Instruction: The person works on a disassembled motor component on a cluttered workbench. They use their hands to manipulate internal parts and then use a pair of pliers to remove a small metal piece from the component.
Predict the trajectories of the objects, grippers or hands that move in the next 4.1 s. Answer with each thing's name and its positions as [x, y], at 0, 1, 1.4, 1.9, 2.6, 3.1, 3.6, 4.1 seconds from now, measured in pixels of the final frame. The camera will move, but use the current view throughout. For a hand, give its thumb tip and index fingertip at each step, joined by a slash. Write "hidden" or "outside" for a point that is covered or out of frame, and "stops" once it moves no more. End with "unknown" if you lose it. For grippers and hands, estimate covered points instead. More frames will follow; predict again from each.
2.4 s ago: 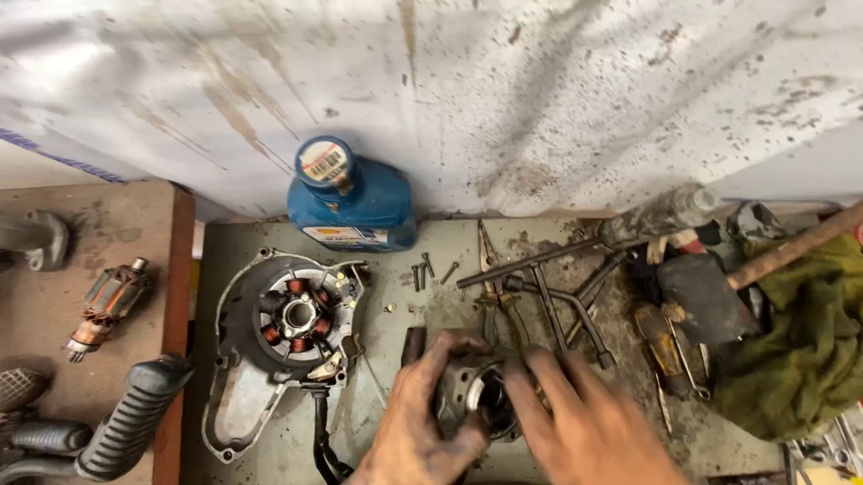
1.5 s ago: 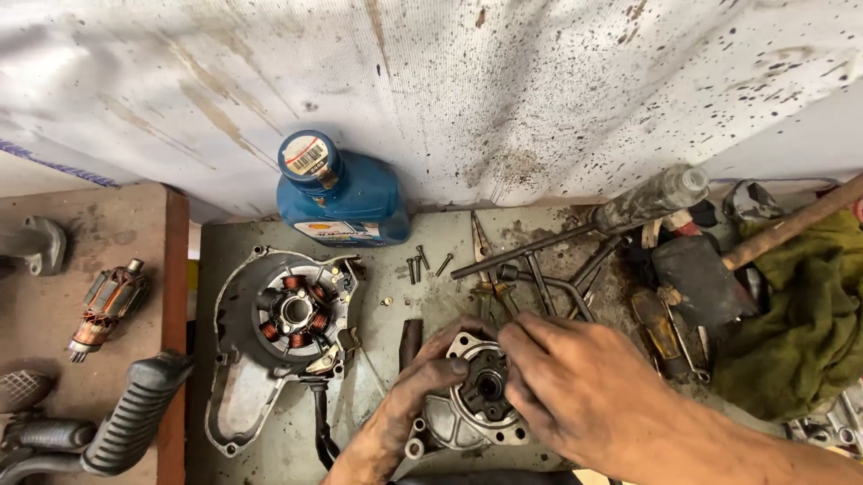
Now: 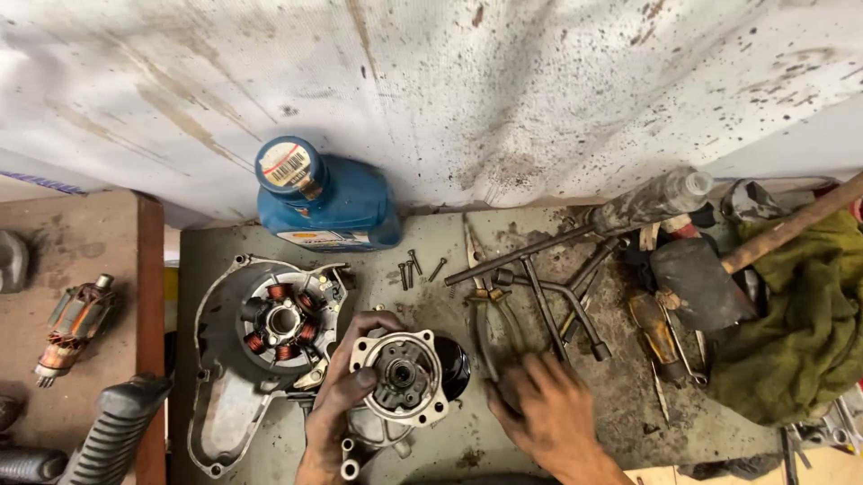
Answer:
grey metal starter motor housing: [396, 381] [435, 405] [463, 390] [468, 396] [473, 398] stops
left hand: [364, 378]/[397, 325] [400, 395]/[446, 347] [439, 418]/[437, 343] [455, 438]/[436, 374] [462, 439]/[439, 378] [469, 438]/[453, 376] [463, 445]/[448, 378] [449, 430]/[443, 364]
right hand: [494, 390]/[507, 370] [536, 396]/[500, 366] [508, 421]/[509, 404] [497, 420]/[512, 396] [495, 425]/[498, 399] [495, 425]/[512, 418] [504, 429]/[519, 435] [494, 456]/[492, 403]

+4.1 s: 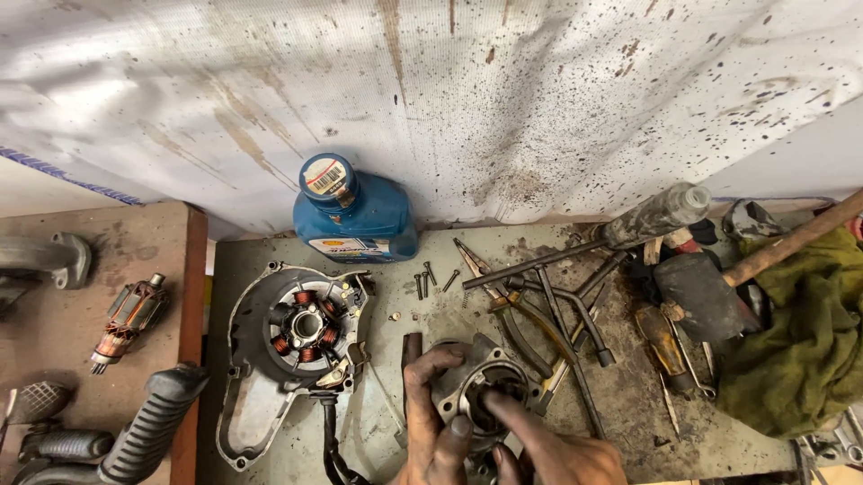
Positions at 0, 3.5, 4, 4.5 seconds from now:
grey metal starter motor housing: [488, 395] hidden hidden [505, 386]

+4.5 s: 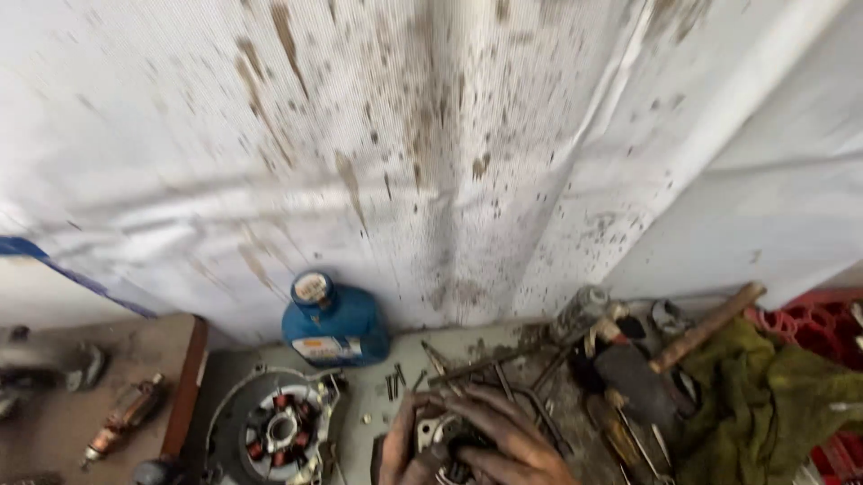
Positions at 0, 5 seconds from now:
grey metal starter motor housing: [450, 442] [445, 395]
left hand: outside/[444, 449] [410, 381]/[391, 340]

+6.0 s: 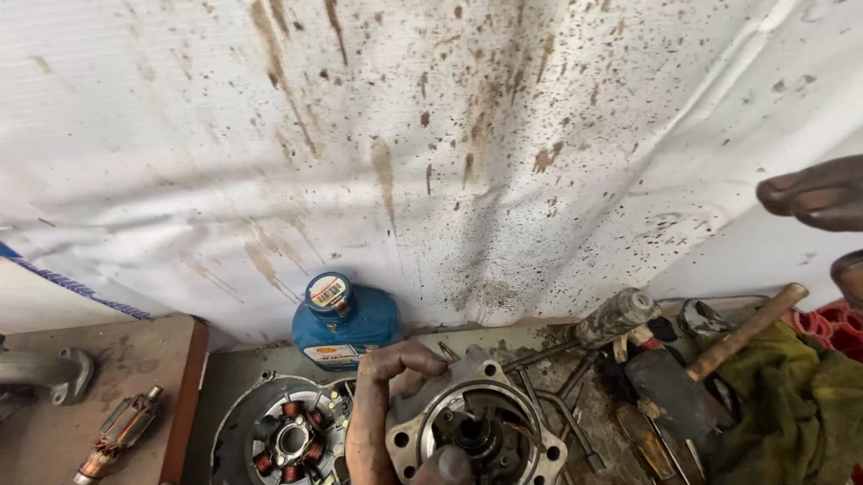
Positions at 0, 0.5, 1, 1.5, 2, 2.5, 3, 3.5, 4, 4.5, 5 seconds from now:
grey metal starter motor housing: [472, 428] [458, 427] [423, 404] [443, 394] [432, 412] [490, 431] [495, 438] [501, 435] [494, 438] [490, 442] [499, 459]
left hand: [455, 431]/[427, 364] [420, 422]/[407, 371] [345, 369]/[365, 371] [395, 374]/[390, 350] [374, 406]/[388, 390] [460, 418]/[457, 381] [455, 426]/[458, 384] [423, 394]/[472, 397] [478, 423]/[471, 401] [451, 450]/[449, 404] [465, 447]/[472, 409]

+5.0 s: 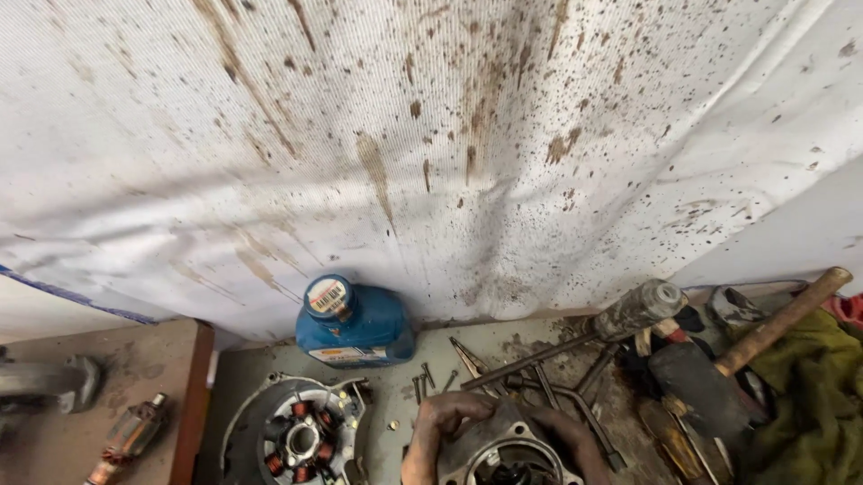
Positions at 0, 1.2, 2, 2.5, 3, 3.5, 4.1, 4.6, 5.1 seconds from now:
grey metal starter motor housing: [504, 453] [492, 456] [477, 458] [477, 466] [483, 473] [455, 462] [500, 435] [488, 449] [495, 452]
left hand: [467, 450]/[475, 402] [425, 457]/[461, 406] [462, 440]/[464, 414] [462, 444]/[465, 428] [478, 464]/[467, 442] [432, 458]/[423, 418] [454, 456]/[433, 390] [464, 442]/[454, 391] [467, 452]/[456, 394]
right hand: [541, 456]/[540, 407] outside/[522, 456] [508, 473]/[503, 435] unknown

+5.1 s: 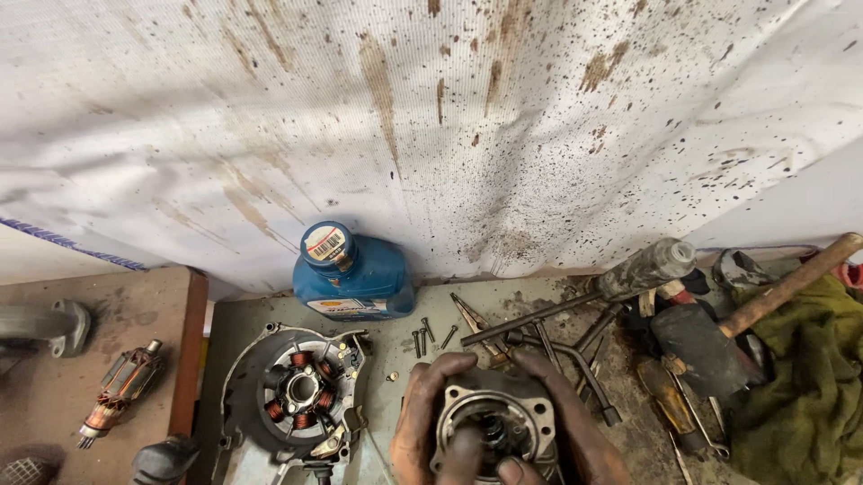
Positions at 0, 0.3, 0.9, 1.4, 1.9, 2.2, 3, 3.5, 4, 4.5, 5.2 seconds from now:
grey metal starter motor housing: [495, 423] [494, 423] [494, 434] [495, 424] [499, 436] [495, 444] [512, 406] [503, 401] [489, 411] [496, 415] [492, 419]
left hand: [471, 424]/[459, 365] [458, 426]/[456, 362] [474, 425]/[464, 384] [477, 420]/[456, 366] [455, 430]/[461, 391] [450, 426]/[459, 397] [498, 435]/[453, 368] [485, 426]/[450, 363] [489, 431]/[444, 351] [500, 448]/[449, 362] [463, 442]/[436, 386]
right hand: [511, 380]/[514, 352] [505, 349]/[506, 331] [508, 451]/[521, 371] [510, 439]/[525, 366] [539, 437]/[540, 394] [544, 444]/[540, 404] [518, 430]/[545, 377] [489, 433]/[507, 392] [545, 445]/[555, 406] [536, 453]/[538, 419] [552, 437]/[546, 390]

